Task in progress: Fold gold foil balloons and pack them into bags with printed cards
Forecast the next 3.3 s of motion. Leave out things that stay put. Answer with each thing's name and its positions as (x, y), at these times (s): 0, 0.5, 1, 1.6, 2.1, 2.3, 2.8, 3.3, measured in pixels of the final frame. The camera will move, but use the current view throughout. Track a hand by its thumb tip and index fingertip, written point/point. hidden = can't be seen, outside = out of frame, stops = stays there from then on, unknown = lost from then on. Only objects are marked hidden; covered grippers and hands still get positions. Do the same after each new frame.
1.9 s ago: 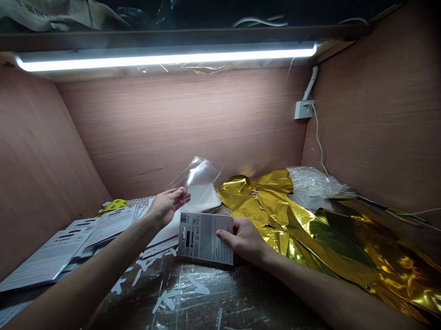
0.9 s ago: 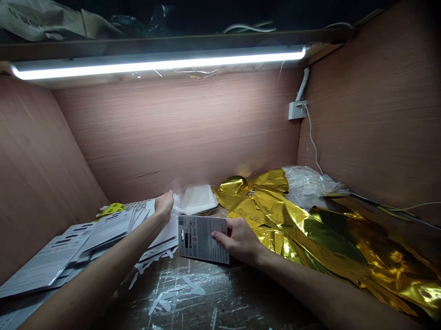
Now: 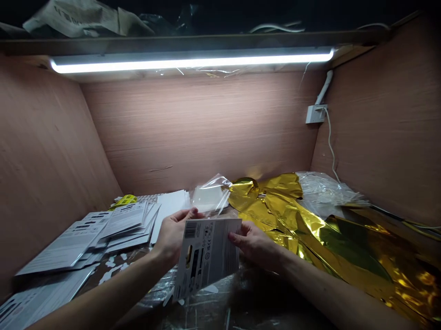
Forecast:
printed card packet: (209, 253) (218, 234) (221, 239) (226, 239) (227, 227) (230, 223) (229, 223) (221, 227)
clear plastic bag: (210, 197) (211, 243) (210, 253) (184, 211) (186, 212) (180, 216) (183, 218) (182, 219)
left hand: (198, 208)/(197, 211) (208, 231)/(207, 235) (208, 235)/(207, 233) (191, 217)/(189, 214) (198, 223)/(207, 221) (197, 223)/(208, 220) (199, 226)/(210, 223) (200, 228)/(205, 225)
right hand: (232, 237)/(220, 232) (231, 223)/(229, 228) (232, 225)/(231, 228) (232, 223)/(233, 226) (236, 215)/(237, 217) (239, 213)/(241, 216) (241, 213)/(245, 219) (234, 218)/(232, 219)

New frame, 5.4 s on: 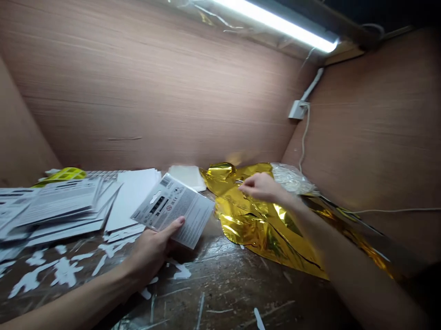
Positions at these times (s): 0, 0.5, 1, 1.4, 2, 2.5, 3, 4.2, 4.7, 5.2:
printed card packet: (174, 210) (177, 212) (177, 214) (177, 214) (176, 212) (176, 215) (180, 220) (193, 203) (195, 209) (198, 210)
clear plastic bag: (175, 211) (178, 213) (179, 215) (181, 216) (180, 215) (181, 219) (184, 222) (193, 206) (196, 211) (198, 212)
thin white straw: hidden hidden hidden (269, 167) (215, 207) (222, 197) (216, 202) hidden hidden hidden
left hand: (187, 221)/(189, 219) (189, 222)/(188, 219) (185, 220)/(188, 215) (183, 218)/(187, 218) (177, 211)/(184, 210) (178, 214)/(184, 212) (188, 227)/(194, 240) (193, 229)/(194, 235) (196, 233)/(189, 248) (196, 235)/(185, 247)
right hand: (242, 189)/(250, 197) (272, 184)/(274, 181) unknown

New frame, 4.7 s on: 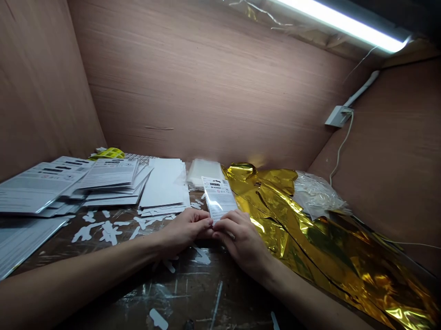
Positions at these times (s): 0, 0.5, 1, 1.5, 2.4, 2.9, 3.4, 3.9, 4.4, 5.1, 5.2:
printed card packet: (220, 200) (222, 201) (216, 199) (214, 209) (209, 229) (212, 229) (210, 226) (209, 228) (206, 224) outside outside
clear plastic bag: (220, 202) (222, 203) (216, 201) (214, 210) (209, 231) (212, 230) (210, 227) (209, 229) (206, 224) outside outside
left hand: (220, 222)/(210, 234) (218, 224)/(206, 233) (217, 217)/(210, 226) (209, 214)/(202, 230) (210, 250)/(216, 246) unknown
right hand: (214, 233)/(214, 233) (216, 229)/(217, 237) (278, 188)/(279, 183) (239, 224)/(237, 227) (231, 242)/(233, 247) (236, 240)/(238, 246) (231, 228)/(228, 221) (228, 243)/(213, 236) (236, 240)/(223, 234) (226, 250)/(208, 242) (226, 253)/(206, 246)

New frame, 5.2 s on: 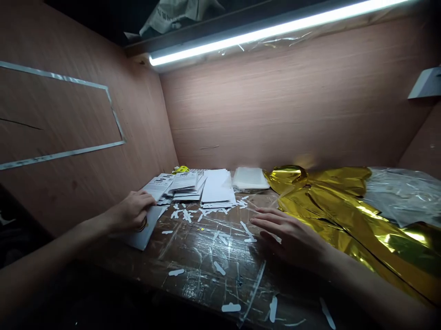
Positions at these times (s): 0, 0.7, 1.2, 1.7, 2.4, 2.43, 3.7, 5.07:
gold foil balloon: (329, 215) (329, 215) (329, 215) (329, 215) (333, 217) (334, 217) (287, 208) (292, 195)
left hand: (149, 210)/(155, 211) (149, 231)/(145, 213) (184, 222)/(187, 208) (232, 189)/(235, 182) (245, 218)/(250, 218) (245, 218)/(250, 218) (244, 208)/(248, 204) (226, 197)/(232, 198)
right hand: (265, 231)/(248, 223) (165, 211)/(161, 209) (272, 169)/(271, 179) (301, 221)/(294, 214) (345, 221)/(350, 226) (346, 221)/(351, 229) (342, 194)/(331, 191) (315, 184)/(303, 172)

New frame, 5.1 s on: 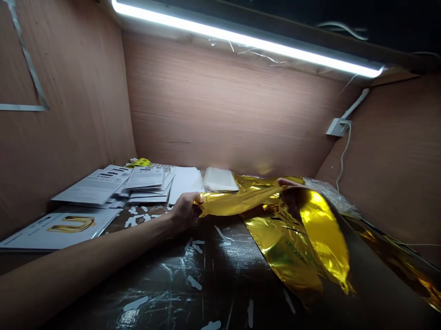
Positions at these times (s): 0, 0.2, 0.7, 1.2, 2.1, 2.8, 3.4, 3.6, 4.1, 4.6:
gold foil balloon: (272, 202) (256, 190) (251, 211) (247, 209) (256, 203) (255, 205) stops
left hand: (204, 202)/(209, 202) (212, 219)/(215, 224) (233, 238)/(227, 218) (224, 233)/(224, 209) (229, 232)/(229, 212) (229, 238)/(234, 221) (229, 234)/(235, 224) (229, 235)/(235, 226) (231, 234)/(232, 229) (234, 237)/(237, 233)
right hand: (287, 193)/(277, 181) (285, 201)/(279, 188) (276, 202)/(279, 206) (266, 204)/(270, 203) (235, 238)/(228, 222) (236, 233)/(231, 221) (235, 234)/(232, 222) (236, 233)/(231, 222) (237, 231)/(229, 224) (237, 233)/(231, 228)

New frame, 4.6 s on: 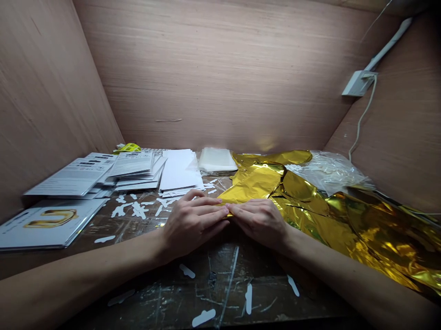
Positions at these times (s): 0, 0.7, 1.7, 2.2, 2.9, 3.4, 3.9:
gold foil balloon: (252, 187) (250, 186) (247, 185) (246, 186) (247, 186) (239, 192) (237, 206)
left hand: (227, 222)/(232, 217) (228, 222)/(232, 220) (224, 218)/(227, 218) (223, 216)/(228, 200) (225, 219)/(233, 215) (226, 228)/(238, 217) (230, 253)/(249, 249)
right hand: (232, 216)/(225, 211) (233, 214)/(225, 209) (241, 210)/(231, 206) (251, 204)/(239, 201) (246, 210)/(231, 206) (249, 200)/(240, 202) (258, 174)/(258, 181)

